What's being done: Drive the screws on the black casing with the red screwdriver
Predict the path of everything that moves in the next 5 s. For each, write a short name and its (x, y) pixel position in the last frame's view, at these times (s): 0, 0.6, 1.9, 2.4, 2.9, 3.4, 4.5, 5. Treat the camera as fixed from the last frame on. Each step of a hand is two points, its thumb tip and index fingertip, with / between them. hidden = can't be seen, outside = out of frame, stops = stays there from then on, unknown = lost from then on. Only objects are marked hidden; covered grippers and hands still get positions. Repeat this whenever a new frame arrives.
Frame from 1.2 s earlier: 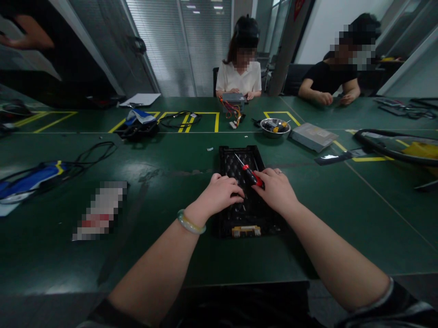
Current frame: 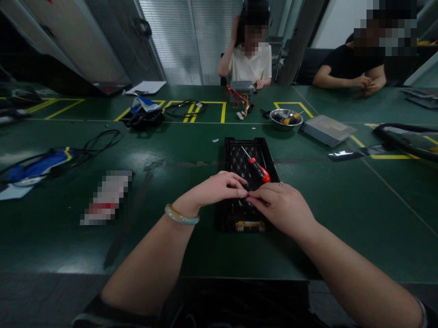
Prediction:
small metal screw: (248, 193) hidden hidden hidden hidden hidden (240, 212) hidden
left hand: (246, 195)/(245, 197) (238, 172)/(241, 173) (237, 171)/(241, 170) (237, 172)/(241, 170) (236, 172)/(241, 170) (236, 171)/(241, 170) (240, 211)/(237, 213) (243, 213)/(245, 221)
right hand: (251, 198)/(251, 196) (238, 218)/(236, 216) (239, 222)/(236, 222) (240, 221)/(236, 223) (239, 219)/(237, 221) (240, 218)/(235, 220) (261, 180)/(265, 169) (261, 180)/(265, 170)

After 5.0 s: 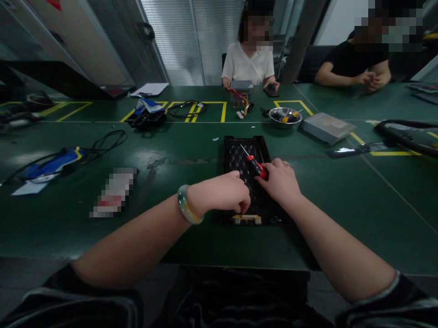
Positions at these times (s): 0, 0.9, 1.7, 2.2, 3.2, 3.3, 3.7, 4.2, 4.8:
red and black screwdriver: (256, 164) (256, 165) (256, 165) (256, 165) (287, 162) (293, 162) (280, 165) (284, 165) (267, 184)
left hand: (239, 207)/(241, 215) (233, 205)/(233, 211) (238, 208)/(236, 212) (235, 208)/(234, 210) (252, 178)/(255, 172) (254, 180)/(256, 182) (255, 191)/(256, 191) (236, 193)/(237, 193) (234, 205)/(234, 207)

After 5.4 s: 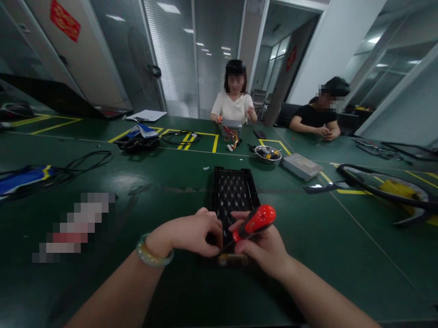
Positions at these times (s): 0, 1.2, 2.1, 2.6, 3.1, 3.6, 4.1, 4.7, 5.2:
red and black screwdriver: (250, 226) (248, 219) (251, 223) (255, 218) (255, 218) (255, 218) (260, 214) (262, 213) (296, 192)
left hand: (219, 253)/(219, 253) (216, 252)/(218, 252) (216, 251)/(219, 252) (218, 251)/(218, 252) (220, 251)/(221, 251) (219, 252)/(222, 252) (218, 252)/(219, 252) (220, 252)/(223, 252) (232, 225)/(236, 224)
right hand: (233, 248)/(233, 227) (240, 237)/(238, 204) (235, 247)/(236, 214) (245, 232)/(240, 201) (245, 232)/(237, 207) (244, 232)/(237, 208) (248, 227)/(242, 205) (250, 226)/(245, 206) (287, 190)/(287, 186)

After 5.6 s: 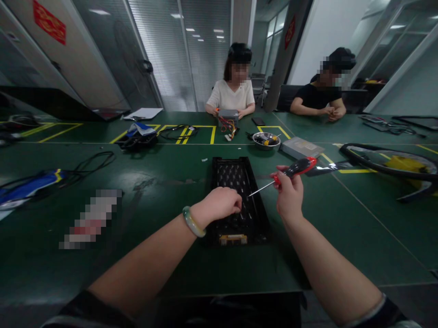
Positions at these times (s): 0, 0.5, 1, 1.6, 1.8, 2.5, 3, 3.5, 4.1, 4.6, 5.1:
red and black screwdriver: (290, 172) (290, 173) (289, 173) (287, 174) (286, 174) (287, 173) (287, 174) (287, 173) (287, 173) (287, 173) (252, 209)
small metal screw: hidden hidden hidden (228, 205) (228, 206) (229, 195) hidden hidden hidden (230, 199) (232, 199)
left hand: (238, 210)/(239, 210) (241, 212)/(242, 211) (236, 208)/(237, 209) (226, 205)/(226, 204) (227, 206)/(227, 206) (226, 195)/(229, 197) (223, 197)/(228, 193) (224, 195)/(229, 194) (224, 197)/(229, 194) (228, 199)/(231, 198) (234, 204)/(239, 206)
right hand: (279, 172)/(280, 169) (280, 172)/(280, 169) (280, 173)/(279, 169) (278, 173)/(278, 169) (278, 173)/(278, 169) (277, 174)/(277, 170) (277, 174)/(277, 170) (276, 173)/(277, 170) (277, 174)/(277, 171) (276, 173)/(277, 170) (241, 206)/(233, 201)

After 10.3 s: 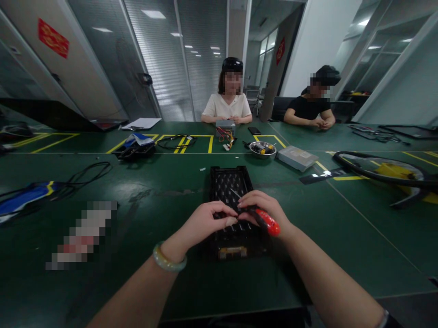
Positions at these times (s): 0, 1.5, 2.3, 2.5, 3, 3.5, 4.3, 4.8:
red and black screwdriver: (259, 215) (264, 191) (262, 192) (263, 191) (263, 190) (263, 191) (265, 192) (276, 194)
left hand: (236, 220)/(237, 217) (244, 244)/(248, 245) (246, 246)/(249, 245) (245, 244)/(247, 245) (245, 241)/(243, 243) (246, 242)/(245, 244) (243, 223)/(245, 218) (242, 223)/(243, 221)
right hand: (243, 219)/(241, 209) (255, 195)/(257, 193) (252, 197)/(255, 194) (252, 197)/(256, 193) (252, 196)/(256, 193) (253, 196)/(256, 194) (255, 196)/(257, 193) (269, 191)/(267, 193)

